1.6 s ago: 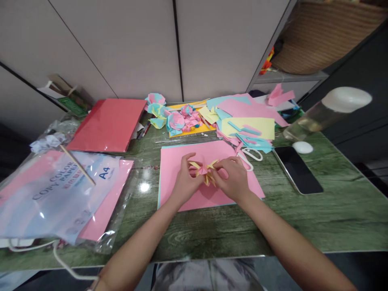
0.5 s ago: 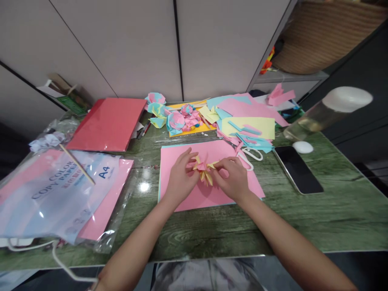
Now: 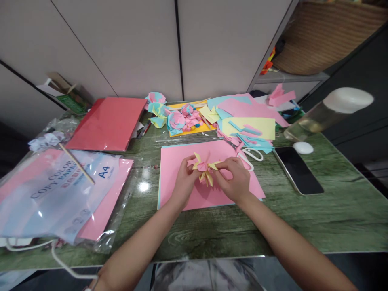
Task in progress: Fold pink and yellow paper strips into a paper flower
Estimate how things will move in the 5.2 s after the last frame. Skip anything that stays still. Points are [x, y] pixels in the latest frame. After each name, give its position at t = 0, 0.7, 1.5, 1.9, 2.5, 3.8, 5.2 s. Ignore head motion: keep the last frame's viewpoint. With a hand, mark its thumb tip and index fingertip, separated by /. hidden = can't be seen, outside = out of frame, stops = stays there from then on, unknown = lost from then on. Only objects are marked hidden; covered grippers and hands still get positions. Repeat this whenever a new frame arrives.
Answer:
pink and yellow paper strip flower: [204, 168] [203, 168] [203, 167] [205, 161] [201, 156] [201, 160] [201, 167]
left hand: [203, 169]/[197, 157] [203, 171]/[197, 159] [201, 169]/[194, 161] [204, 163]/[201, 155] [202, 158]/[195, 154] [201, 162]/[196, 158] [200, 168]/[199, 164]
right hand: [215, 168]/[215, 169] [212, 167]/[209, 164] [211, 166]/[207, 162] [214, 161]/[211, 158] [209, 155]/[205, 152] [208, 160]/[205, 155] [206, 167]/[208, 166]

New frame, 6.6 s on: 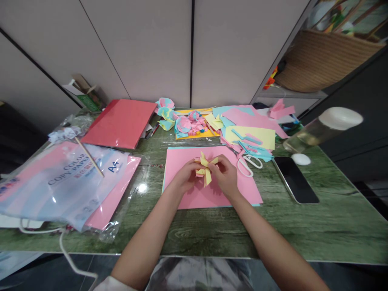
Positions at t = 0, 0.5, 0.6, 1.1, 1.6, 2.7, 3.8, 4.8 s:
left hand: [205, 168]/[205, 164] [205, 165]/[206, 163] [205, 165]/[205, 164] [205, 168]/[203, 162] [203, 168]/[200, 163] [203, 170]/[201, 166] [206, 166]/[202, 158] [203, 166]/[201, 157]
right hand: [209, 164]/[211, 167] [212, 163]/[211, 163] [213, 163]/[211, 164] [213, 167]/[211, 168] [210, 167]/[208, 168] [212, 169]/[210, 172] [215, 172]/[216, 174] [210, 168]/[212, 175]

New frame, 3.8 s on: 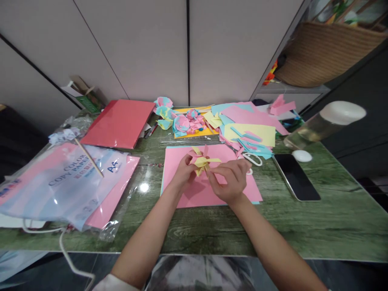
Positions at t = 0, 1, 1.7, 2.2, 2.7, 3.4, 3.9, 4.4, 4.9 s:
pink and yellow paper strip flower: [202, 162] [202, 160] [197, 157] [196, 156] [200, 157] [199, 157] [201, 159] stops
left hand: [203, 165]/[200, 156] [201, 165]/[198, 156] [198, 157]/[198, 154] [194, 156]/[194, 154] [199, 160]/[196, 155] [199, 162]/[193, 152] [202, 164]/[197, 154] [205, 164]/[200, 155] [204, 166]/[200, 154]
right hand: [212, 170]/[213, 172] [208, 166]/[210, 173] [208, 164]/[211, 159] [208, 164]/[208, 162] [218, 156]/[214, 153] [207, 162]/[208, 161] [207, 163]/[210, 162] [210, 164]/[210, 164] [207, 168]/[208, 171]

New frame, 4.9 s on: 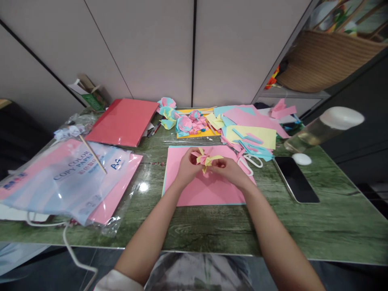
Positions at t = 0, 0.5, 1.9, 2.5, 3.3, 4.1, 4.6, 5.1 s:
right hand: [209, 167]/[210, 170] [211, 164]/[214, 171] [211, 160]/[209, 157] [213, 166]/[209, 160] [219, 162]/[218, 164] [212, 160]/[213, 153] stops

